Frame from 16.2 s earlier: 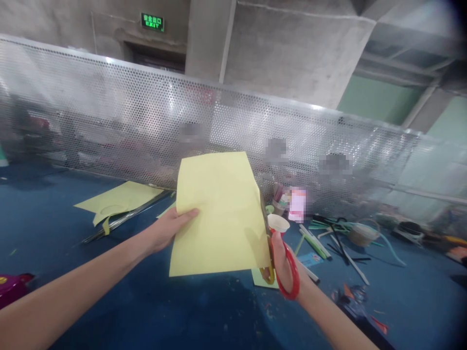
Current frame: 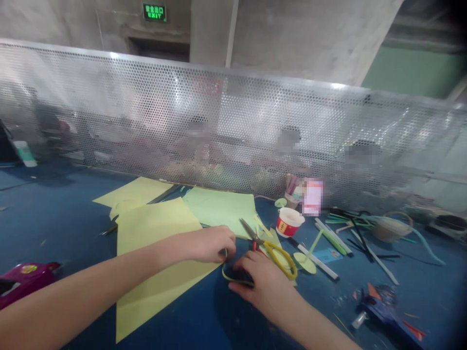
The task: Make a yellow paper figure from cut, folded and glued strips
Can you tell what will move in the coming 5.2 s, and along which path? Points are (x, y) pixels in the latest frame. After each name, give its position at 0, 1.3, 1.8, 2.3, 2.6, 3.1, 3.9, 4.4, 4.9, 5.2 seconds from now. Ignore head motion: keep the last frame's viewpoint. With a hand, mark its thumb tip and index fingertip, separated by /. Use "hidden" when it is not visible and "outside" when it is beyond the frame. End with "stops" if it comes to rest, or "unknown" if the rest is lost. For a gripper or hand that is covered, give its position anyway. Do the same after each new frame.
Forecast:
narrow yellow paper strip: (228, 277) (251, 243) (251, 270) (253, 270) (243, 257) (239, 256) (249, 272) (245, 265) (240, 255) (236, 258)
left hand: (225, 259)/(231, 264) (244, 250)/(240, 255) (257, 235)/(255, 241) (265, 237)/(262, 235) (261, 235)/(262, 235) (257, 229)/(256, 237) (262, 232)/(259, 232) (264, 229)/(264, 230) (262, 229)/(262, 237) (258, 236)/(260, 247)
right hand: (236, 279)/(237, 272) (262, 255)/(259, 260) (256, 237)/(260, 238) (261, 229)/(264, 232) (261, 231)/(265, 232) (264, 231)/(266, 233) (260, 230)/(266, 242) (267, 231)/(266, 231) (266, 236)/(265, 237) (268, 235)/(264, 236)

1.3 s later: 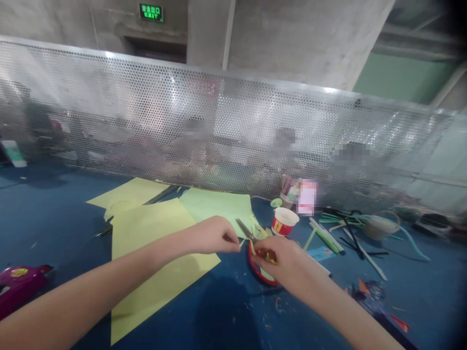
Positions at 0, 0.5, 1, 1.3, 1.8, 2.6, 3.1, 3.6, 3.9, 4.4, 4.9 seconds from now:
narrow yellow paper strip: (247, 243) (247, 269) (248, 269) (239, 257) (236, 256) (245, 272) (241, 264) (236, 254) (232, 257) (235, 262) (234, 262)
left hand: (240, 250)/(237, 255) (253, 235)/(251, 241) (261, 237)/(257, 234) (256, 235)/(257, 234) (253, 229)/(252, 236) (257, 231)/(254, 232) (259, 228)/(259, 230) (257, 228)/(258, 236) (254, 235)/(255, 246) (263, 239)/(260, 245) (258, 236)/(257, 244)
right hand: (258, 254)/(255, 259) (252, 237)/(255, 238) (256, 229)/(259, 232) (257, 230)/(260, 231) (259, 230)/(261, 232) (255, 230)/(262, 242) (262, 231)/(261, 230) (261, 236)/(260, 236) (263, 234)/(259, 235) (263, 234)/(262, 233) (271, 221)/(264, 225)

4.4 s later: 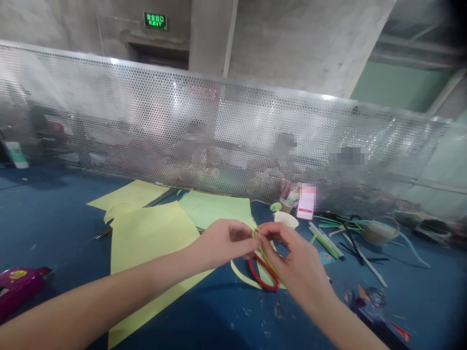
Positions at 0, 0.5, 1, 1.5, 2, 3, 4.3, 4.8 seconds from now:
narrow yellow paper strip: (234, 266) (233, 266) (226, 273) (228, 268) (221, 272) (218, 274) (217, 275) (211, 278)
right hand: (262, 238)/(261, 237) (270, 225)/(263, 229) (260, 244)/(259, 247) (267, 233)/(269, 240) (265, 238)/(266, 243) (263, 239)/(264, 246) (262, 240)/(265, 246) (261, 244)/(263, 251)

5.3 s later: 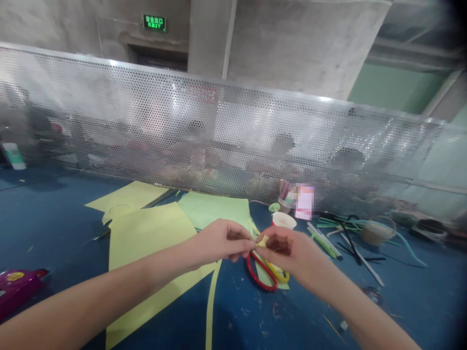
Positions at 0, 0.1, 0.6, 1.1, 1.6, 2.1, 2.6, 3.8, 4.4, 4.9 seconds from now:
narrow yellow paper strip: (215, 276) (212, 277) (206, 280) (208, 279) (209, 279) (209, 278) (207, 280) (205, 281) (210, 277) (215, 273)
right hand: (256, 250)/(257, 246) (257, 249)/(258, 247) (258, 249)/(259, 243) (260, 247)/(259, 251) (259, 246)/(258, 250) (257, 247)/(259, 249) (260, 236)/(260, 248) (259, 239)/(263, 253) stops

